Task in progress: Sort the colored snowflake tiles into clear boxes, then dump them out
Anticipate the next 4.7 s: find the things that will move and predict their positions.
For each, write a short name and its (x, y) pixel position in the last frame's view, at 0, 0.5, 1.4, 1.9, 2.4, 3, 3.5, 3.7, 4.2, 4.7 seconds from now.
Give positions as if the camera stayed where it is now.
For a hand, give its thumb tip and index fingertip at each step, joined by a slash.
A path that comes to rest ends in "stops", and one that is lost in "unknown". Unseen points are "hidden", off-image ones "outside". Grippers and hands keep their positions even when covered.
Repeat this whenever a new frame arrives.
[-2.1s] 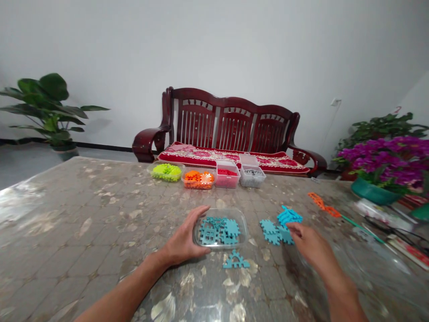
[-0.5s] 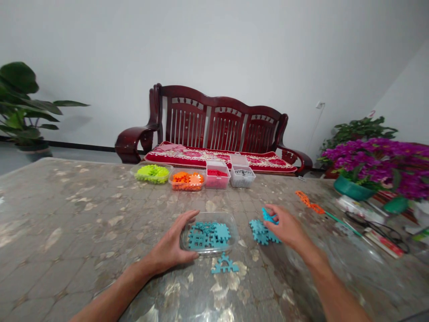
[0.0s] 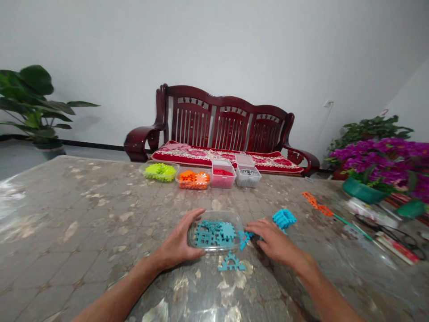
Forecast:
blue triangular tile: (245, 238) (247, 233) (216, 236) hidden hidden hidden hidden hidden hidden hidden
teal triangular tile: (231, 263) (231, 263) (231, 263) (231, 263) (229, 264) (238, 272) (244, 278) (240, 277) (237, 250) (217, 225)
right hand: (263, 242)/(245, 229) (260, 236)/(250, 233) (220, 232)/(213, 236) (241, 239)/(232, 237) (239, 274)/(229, 264) (253, 270)/(234, 268) (258, 279)/(237, 272) (255, 280)/(239, 275) (250, 261)/(238, 250) (226, 224)/(219, 217)

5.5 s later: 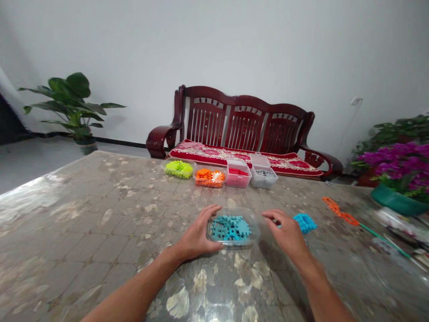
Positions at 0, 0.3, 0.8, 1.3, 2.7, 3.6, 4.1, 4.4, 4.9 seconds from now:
teal snowflake gear tile: (297, 241) (297, 241) (296, 242) (285, 233) (218, 231) (218, 231) hidden hidden hidden
blue square frame tile: hidden hidden hidden hidden (299, 217) (274, 211) (221, 226) stops
right hand: (267, 218)/(260, 216) (299, 248)/(290, 231) (302, 253)/(292, 233) (290, 241)/(285, 227) (283, 213)/(277, 203) (279, 219)/(278, 205) (232, 225)/(224, 219) (228, 227)/(221, 227) (302, 219)/(309, 211)

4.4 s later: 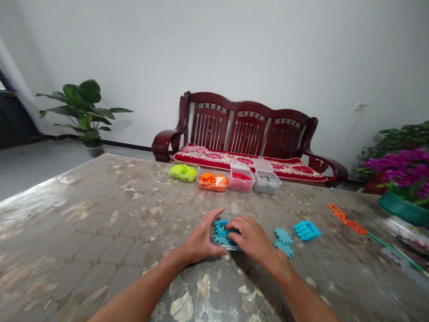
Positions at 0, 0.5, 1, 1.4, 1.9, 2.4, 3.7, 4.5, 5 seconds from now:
blue square frame tile: (306, 228) (307, 228) (301, 220) (239, 223) (237, 225) (237, 225) hidden hidden hidden
blue square frame tile: hidden hidden hidden (307, 228) (307, 228) (304, 228) (240, 226) hidden hidden
blue square frame tile: hidden hidden hidden hidden hidden hidden (306, 230) (304, 229) (253, 223)
right hand: (232, 231)/(225, 232) (307, 225)/(315, 218) (296, 224)/(298, 212) (248, 232)/(237, 216) (268, 220)/(262, 215) (307, 229)/(309, 222) (258, 235)/(244, 229) (304, 230)/(308, 220) (258, 232)/(248, 214)

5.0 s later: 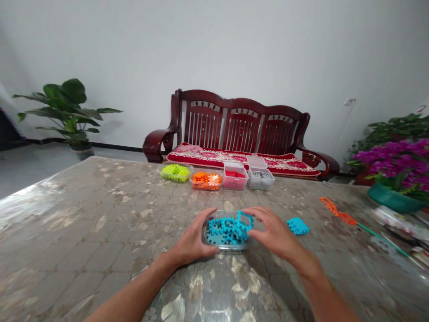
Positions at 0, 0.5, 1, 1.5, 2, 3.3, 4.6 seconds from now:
blue square frame tile: (245, 221) (224, 228) (222, 228) hidden hidden hidden hidden
right hand: (251, 230)/(241, 212) (234, 234)/(223, 229) (229, 232)/(218, 227) (239, 224)/(231, 219) (298, 225)/(304, 217) (296, 229)/(298, 220) (297, 231)/(298, 223)

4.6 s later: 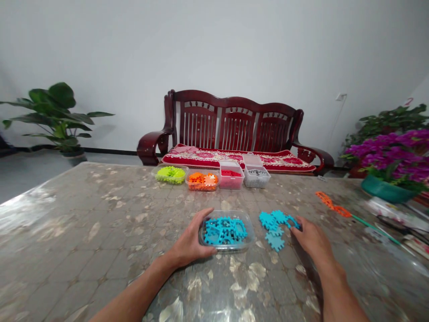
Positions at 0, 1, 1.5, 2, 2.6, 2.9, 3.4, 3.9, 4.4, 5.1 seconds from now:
blue square frame tile: (292, 223) (235, 231) (231, 233) hidden hidden hidden hidden hidden hidden hidden
solid blue snowflake tile: (279, 216) (279, 216) (279, 216) (277, 215) (279, 217) (280, 219) (282, 219) (243, 219) (238, 228) (240, 228)
right hand: (293, 227)/(294, 219) (246, 237)/(236, 215) (243, 232)/(232, 230) (281, 218)/(278, 208) (279, 216)/(278, 205) (281, 223)/(277, 211) (283, 221)/(284, 208) (250, 227)/(246, 201) (241, 230)/(231, 226) (264, 220)/(263, 209)

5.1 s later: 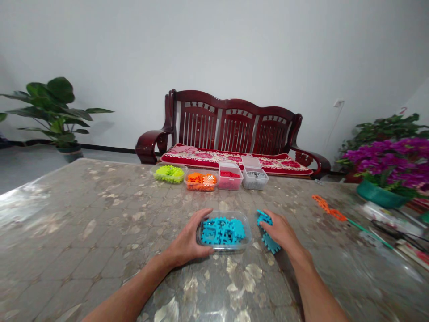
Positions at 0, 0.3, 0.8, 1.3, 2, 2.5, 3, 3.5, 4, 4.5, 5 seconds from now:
solid blue snowflake tile: (265, 218) (263, 220) (245, 215) (214, 223) (212, 223) (212, 223) (212, 223) hidden hidden hidden hidden
blue square frame tile: hidden hidden (258, 223) (258, 223) (264, 224) (243, 217) (228, 225) hidden hidden hidden hidden
teal square tile: (271, 233) (271, 233) (271, 233) (271, 233) (271, 233) (271, 233) (271, 233) (271, 231) (259, 217) (212, 234) (211, 232)
right hand: (261, 222)/(261, 211) (260, 220)/(258, 215) (246, 222)/(247, 201) (222, 228)/(218, 218) (263, 224)/(264, 212) (244, 223)/(242, 206) (229, 230)/(225, 228) (270, 233)/(266, 222) (262, 224)/(258, 208) (222, 239)/(209, 235) (258, 227)/(254, 217)

